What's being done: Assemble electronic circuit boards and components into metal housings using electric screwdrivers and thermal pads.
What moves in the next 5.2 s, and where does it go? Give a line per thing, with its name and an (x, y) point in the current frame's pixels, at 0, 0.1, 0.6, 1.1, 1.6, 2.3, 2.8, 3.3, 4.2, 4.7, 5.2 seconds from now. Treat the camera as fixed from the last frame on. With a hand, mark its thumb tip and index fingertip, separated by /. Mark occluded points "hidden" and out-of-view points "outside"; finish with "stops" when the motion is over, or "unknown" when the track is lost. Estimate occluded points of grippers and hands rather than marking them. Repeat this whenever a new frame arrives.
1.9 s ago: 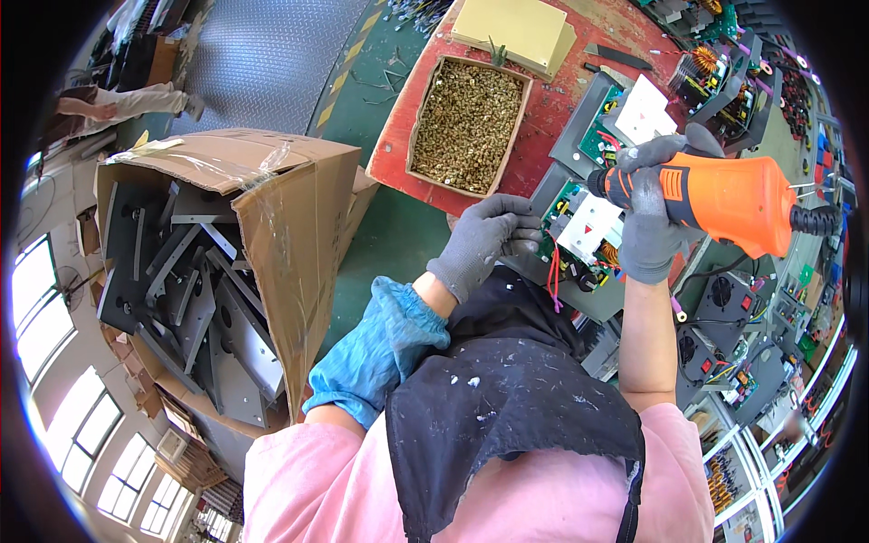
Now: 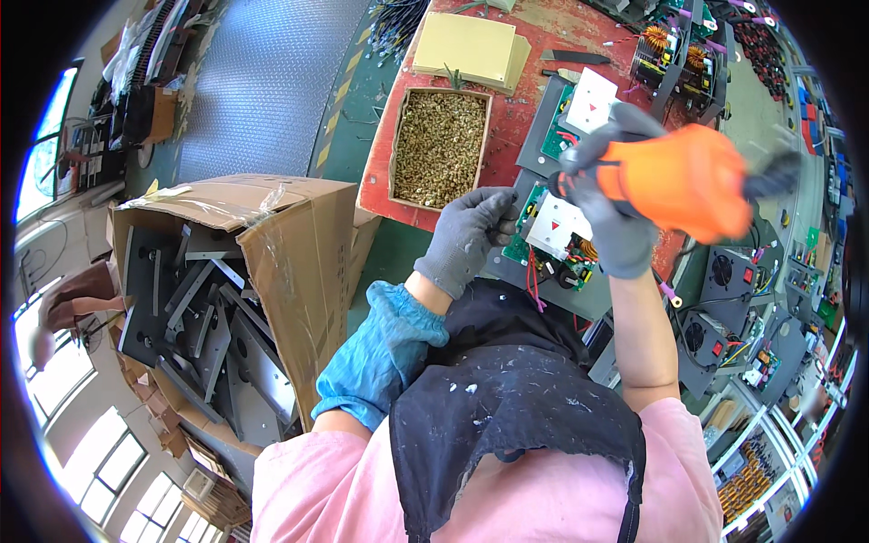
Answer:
orange electric screwdriver: (659, 179) (713, 217) (780, 300) (779, 287) (736, 239) (726, 212) (746, 223) (776, 238) (790, 227) (763, 171) (749, 160)
circuit board on metal housing plate: (581, 125) (581, 125) (581, 125) (581, 125) (597, 147) (602, 144) (620, 145) (620, 145) (620, 145) (631, 159) (630, 159)
left hand: (501, 188)/(512, 197) (498, 179)/(514, 196) (563, 168)/(579, 196) (600, 149)/(595, 183) (573, 119)/(554, 127) (569, 122)/(550, 125) (560, 124)/(570, 139) (587, 120)/(594, 152) (630, 112)/(616, 82) (614, 133)/(606, 93) (622, 134)/(616, 91)
right hand: (577, 173)/(617, 111) (664, 207)/(704, 120) (778, 346)/(825, 250) (769, 263)/(792, 235) (707, 213)/(744, 194) (687, 190)/(713, 172) (715, 206)/(743, 167) (782, 237)/(794, 198) (794, 218)/(810, 194) (748, 147)/(766, 133) (714, 125)/(736, 117)

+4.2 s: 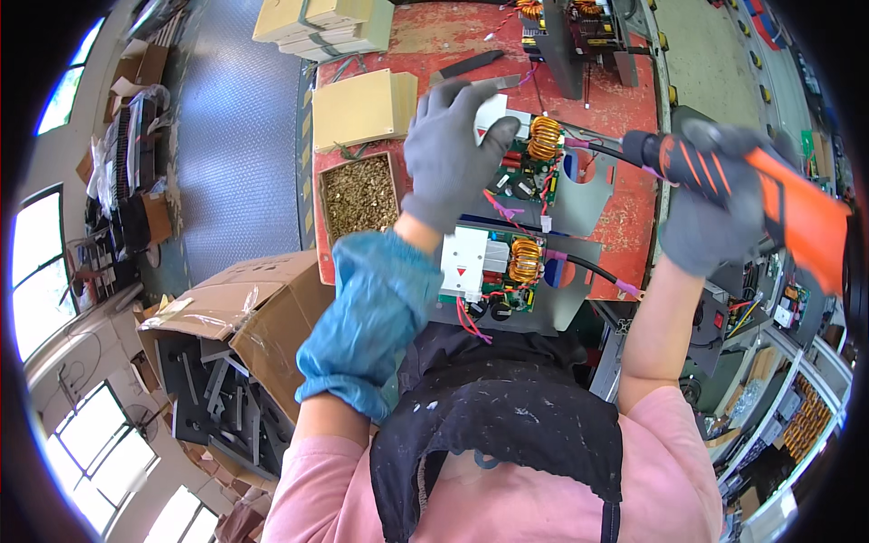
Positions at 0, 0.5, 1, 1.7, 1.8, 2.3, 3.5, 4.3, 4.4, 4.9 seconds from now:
orange electric screwdriver: (747, 190) (699, 118) (674, 113) (653, 113) (667, 115) (594, 186) (440, 227) (425, 230) (422, 230) (533, 49)
circuit board on metal housing plate: (532, 166) (537, 166) (533, 168) (528, 162) (492, 156) (492, 156) (492, 156) (492, 156) (492, 156) (500, 166)
left hand: (509, 119)/(484, 92) (516, 141)/(493, 102) (524, 139)/(502, 95) (518, 134)/(496, 93) (457, 134)/(440, 105) (378, 229)/(375, 227) (389, 189)/(408, 192) (379, 196)/(391, 178) (377, 196)/(393, 178) (446, 190)/(449, 189)
right hand: (748, 178)/(770, 128) (665, 96)/(689, 64) (613, 87)/(639, 64) (591, 96)/(616, 58) (615, 106)/(639, 57) (705, 262)/(663, 111) (505, 307)/(480, 12) (509, 320)/outside (507, 319)/outside (459, 47)/outside

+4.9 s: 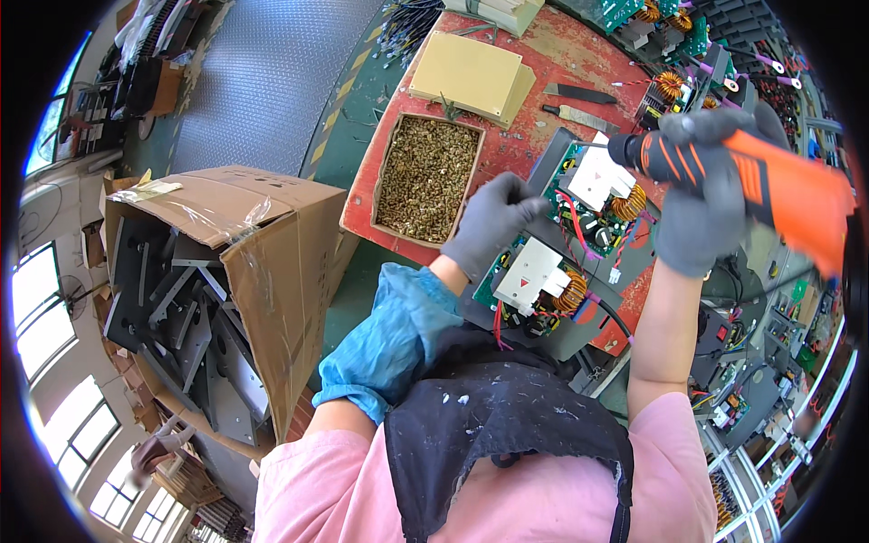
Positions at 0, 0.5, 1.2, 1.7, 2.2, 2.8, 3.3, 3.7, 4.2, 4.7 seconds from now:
orange electric screwdriver: (740, 181) (693, 107) (686, 110) (687, 112) (755, 325) (627, 276) stops
circuit board on metal housing plate: (597, 204) (595, 202) (597, 201) (599, 201) (598, 202) (598, 202) (598, 202) (598, 202) (611, 214) (620, 232)
right hand: (712, 145)/(740, 102) (646, 93)/(675, 59) (638, 95)/(664, 71) (639, 101)/(667, 68) (752, 316)/(749, 311) (627, 314)/(633, 300) (623, 298)/(623, 293) (631, 293)/(640, 287) (661, 199)/(660, 197) (656, 217)/(676, 212)

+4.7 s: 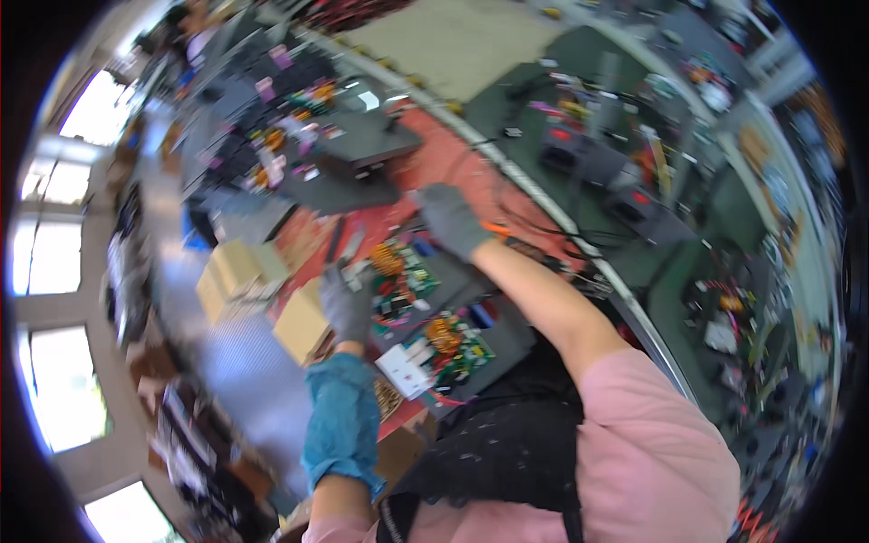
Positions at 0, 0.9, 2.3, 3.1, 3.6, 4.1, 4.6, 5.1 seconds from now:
circuit board on metal housing plate: (405, 278) (445, 313) hidden hidden hidden hidden hidden hidden
green conveyor pallet with assemblies: (726, 319) (726, 319) (718, 289) (721, 305) (725, 318) (712, 323) (730, 321) (730, 321)
left hand: (364, 276)/(340, 264) (551, 262)/(541, 239) (642, 241)/(643, 258) (645, 258)/(640, 259) (657, 281)/(656, 273) (653, 278)/(666, 263) (647, 236)/(649, 233) (668, 238)/(655, 227)
right hand: (417, 220)/(413, 199) (660, 414)/(664, 407) (674, 384)/(676, 382) (673, 375)/(683, 377) (679, 387)/(690, 391) (675, 390)/(688, 396) (688, 449)/(691, 447) (670, 494)/(674, 486)

